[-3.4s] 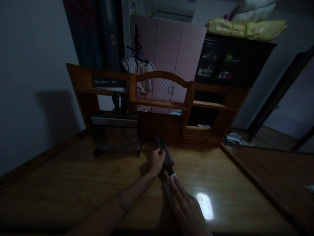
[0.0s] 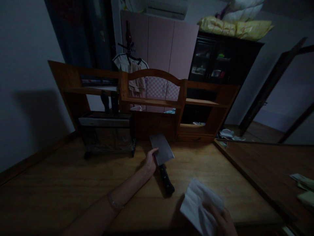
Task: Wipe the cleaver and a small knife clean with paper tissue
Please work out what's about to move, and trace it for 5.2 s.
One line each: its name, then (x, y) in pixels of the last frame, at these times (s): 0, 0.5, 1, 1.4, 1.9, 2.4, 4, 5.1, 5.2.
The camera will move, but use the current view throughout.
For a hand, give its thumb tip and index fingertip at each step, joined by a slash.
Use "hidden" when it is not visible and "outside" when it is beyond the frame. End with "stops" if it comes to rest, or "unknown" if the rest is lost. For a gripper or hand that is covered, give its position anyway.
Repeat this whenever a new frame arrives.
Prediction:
steel cleaver with black handle: (162, 157) (162, 157) (161, 157) (149, 158) (147, 156) hidden (147, 156) stops
white paper tissue: hidden (203, 207) (203, 207) (199, 190) (155, 174) (158, 187) (162, 205) (164, 208) (164, 208)
left hand: (159, 149)/(160, 149) (159, 150)/(160, 149) (152, 142)/(160, 145) (152, 145)/(155, 150) (154, 145)/(158, 146) unknown

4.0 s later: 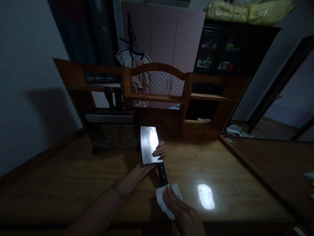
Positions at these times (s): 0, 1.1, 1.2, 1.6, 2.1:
left hand: (159, 138)/(164, 136) (158, 141)/(161, 145) stops

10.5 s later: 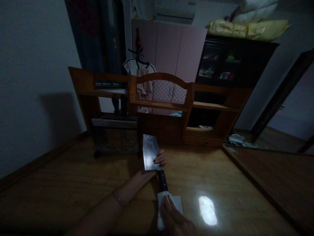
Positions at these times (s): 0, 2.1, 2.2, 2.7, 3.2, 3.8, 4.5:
white paper tissue: (168, 208) (165, 174) (160, 179) (159, 180) (161, 181) (164, 190) (166, 198)
right hand: (173, 224)/(160, 204) (171, 194)/(164, 173) (167, 198)/(158, 174) (170, 209)/(159, 176) (169, 209)/(160, 176) (169, 217)/(160, 187) (176, 223)/(163, 197)

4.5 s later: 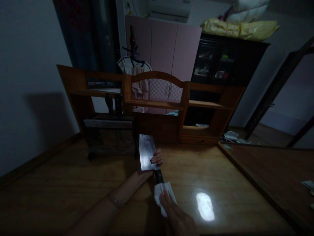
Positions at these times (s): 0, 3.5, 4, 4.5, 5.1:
white paper tissue: (164, 197) hidden (200, 227) (174, 166) (160, 178)

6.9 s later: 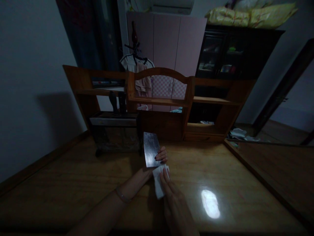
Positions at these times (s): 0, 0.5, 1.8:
white paper tissue: (160, 180) (161, 183) (179, 209)
left hand: (160, 145)/(165, 143) (158, 146)/(162, 150) (162, 148)/(159, 153)
right hand: (172, 200)/(162, 173) (174, 204)/(162, 177) (193, 223)/(180, 200)

